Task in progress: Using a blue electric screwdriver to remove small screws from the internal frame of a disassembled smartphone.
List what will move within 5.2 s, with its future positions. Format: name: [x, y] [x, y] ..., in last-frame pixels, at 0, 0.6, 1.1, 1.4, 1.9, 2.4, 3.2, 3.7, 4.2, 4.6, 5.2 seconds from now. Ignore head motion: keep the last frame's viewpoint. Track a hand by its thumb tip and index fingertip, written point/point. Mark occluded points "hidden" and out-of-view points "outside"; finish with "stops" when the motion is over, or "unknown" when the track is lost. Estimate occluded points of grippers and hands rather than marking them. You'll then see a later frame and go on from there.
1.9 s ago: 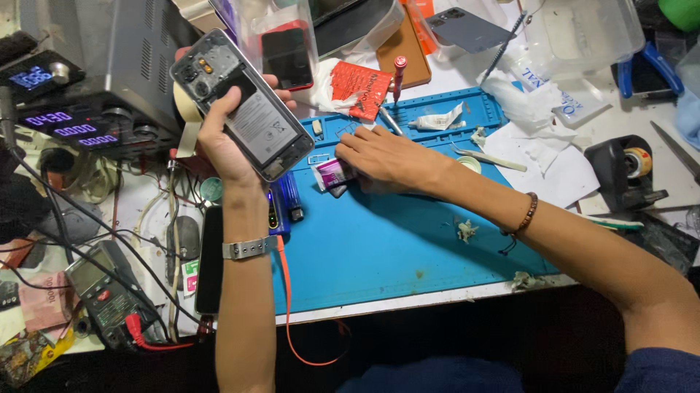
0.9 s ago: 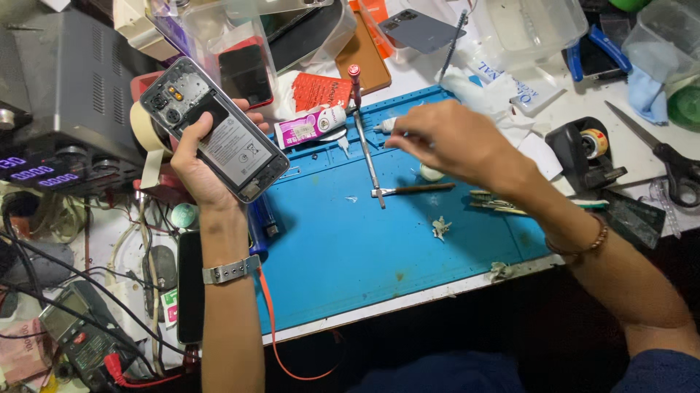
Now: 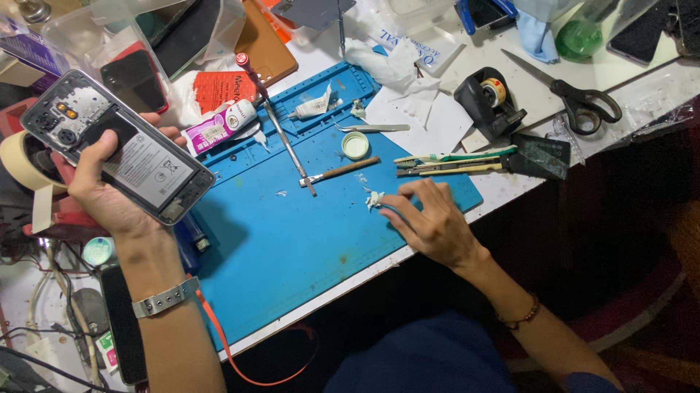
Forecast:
opened smartphone with exposed battery: [118, 147] [110, 153] [104, 149] [114, 149] [89, 153] [51, 159] [80, 158] [92, 158] [166, 168] [218, 182] [233, 187]
dark blue-grey phone back cover: [312, 10] [312, 10] [312, 10] [312, 10] [312, 10] [312, 10] hidden hidden outside [279, 135] [358, 87]
large crumpled white tissue: [388, 68] [385, 68] [397, 80] [395, 73] [409, 10] [385, 80] stops
left hand: [114, 143]/[153, 127] [105, 143]/[130, 127] [97, 143]/[131, 127] [109, 144]/[137, 127] [80, 145]/[121, 125] [39, 151]/[79, 126] [66, 149]/[109, 124] [83, 146]/[122, 124] [170, 145]/[172, 141] [227, 164]/[220, 145] [232, 163]/[203, 149]
right hand: [385, 219]/[384, 205] [395, 83]/[414, 70] outside [395, 116]/[400, 79] [421, 29]/[417, 17] [330, 64]/[370, 72] unknown

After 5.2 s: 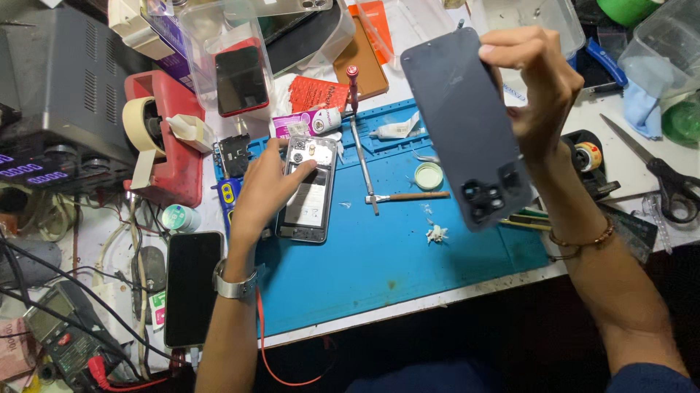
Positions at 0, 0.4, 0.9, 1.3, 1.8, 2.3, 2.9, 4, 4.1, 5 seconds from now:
dark blue-grey phone back cover: [466, 129] [365, 183] [357, 196] [371, 220] [370, 214] [376, 169] [351, 180] [366, 209] stops
left hand: [315, 168]/[288, 148] [337, 147]/[348, 157] [377, 179]/[374, 164] [384, 177]/[375, 186] [382, 175]/[374, 183] [412, 145]/[390, 146] [389, 159]/[384, 153] [395, 170]/[386, 175] [396, 171]/[385, 177] [391, 166]/[381, 173]
right hand: [470, 73]/[482, 71] [402, 138]/[405, 150] [392, 151]/[383, 144] [381, 164]/[388, 172] [384, 165]/[384, 165] [422, 137]/[414, 136] [397, 141]/[402, 153] [393, 158]/[395, 166] [393, 157]/[396, 166] [402, 159]/[397, 162]

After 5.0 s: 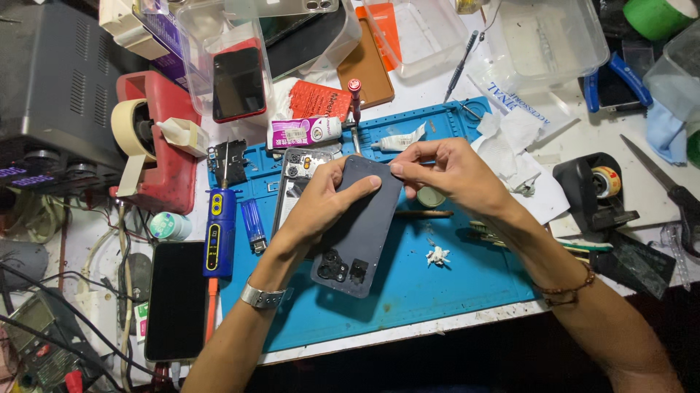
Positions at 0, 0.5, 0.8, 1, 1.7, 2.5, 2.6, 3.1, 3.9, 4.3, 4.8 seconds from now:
dark blue-grey phone back cover: [357, 226] [371, 218] [380, 234] [382, 235] [379, 239] [371, 244] [368, 242] [366, 241] [368, 232] [372, 228] [383, 243]
left hand: [386, 185]/[376, 192] [399, 190]/[394, 194] [403, 201]/[403, 207] [403, 205]/[404, 208] [407, 209]/[408, 212] [401, 215]/[403, 213] [402, 216]/[405, 215] [397, 215]/[402, 215] [397, 205]/[400, 204] [397, 195]/[398, 195] [412, 212]/[412, 214]
right hand: [400, 177]/[394, 178] [404, 176]/[390, 167] [395, 178]/[387, 175] [390, 175]/[389, 180] [392, 177]/[393, 183] [393, 184]/[394, 192] [396, 186]/[396, 193] [406, 178]/[394, 189] [420, 140]/[417, 139] [395, 174]/[393, 176] [394, 157]/[407, 192]

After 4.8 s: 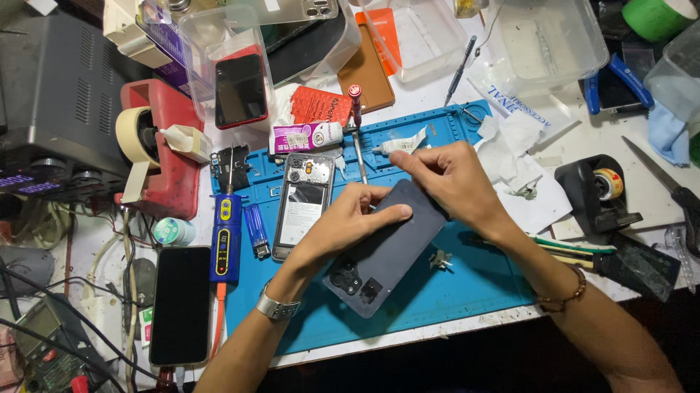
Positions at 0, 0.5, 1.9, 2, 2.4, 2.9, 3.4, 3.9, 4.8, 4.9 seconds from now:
dark blue-grey phone back cover: [385, 248] [370, 113] [351, 173] [348, 169] [339, 170] [337, 167] [340, 169] [352, 177] stops
left hand: [413, 217]/[414, 218] [299, 143]/[330, 128] [386, 176]/[375, 173] [380, 174]/[371, 171] [378, 175]/[365, 174] [373, 170]/[362, 169] [374, 172]/[362, 173] [382, 180]/[372, 175] [369, 162]/[356, 170] [368, 158]/[349, 172]
right hand: [395, 162]/[408, 197] [433, 130]/[434, 124] [396, 170]/[402, 180] [398, 170]/[399, 177] [396, 171]/[395, 175] [400, 174]/[393, 173] [397, 171]/[394, 174] [395, 166]/[403, 183] [390, 171]/[385, 178] [394, 175]/[386, 178]

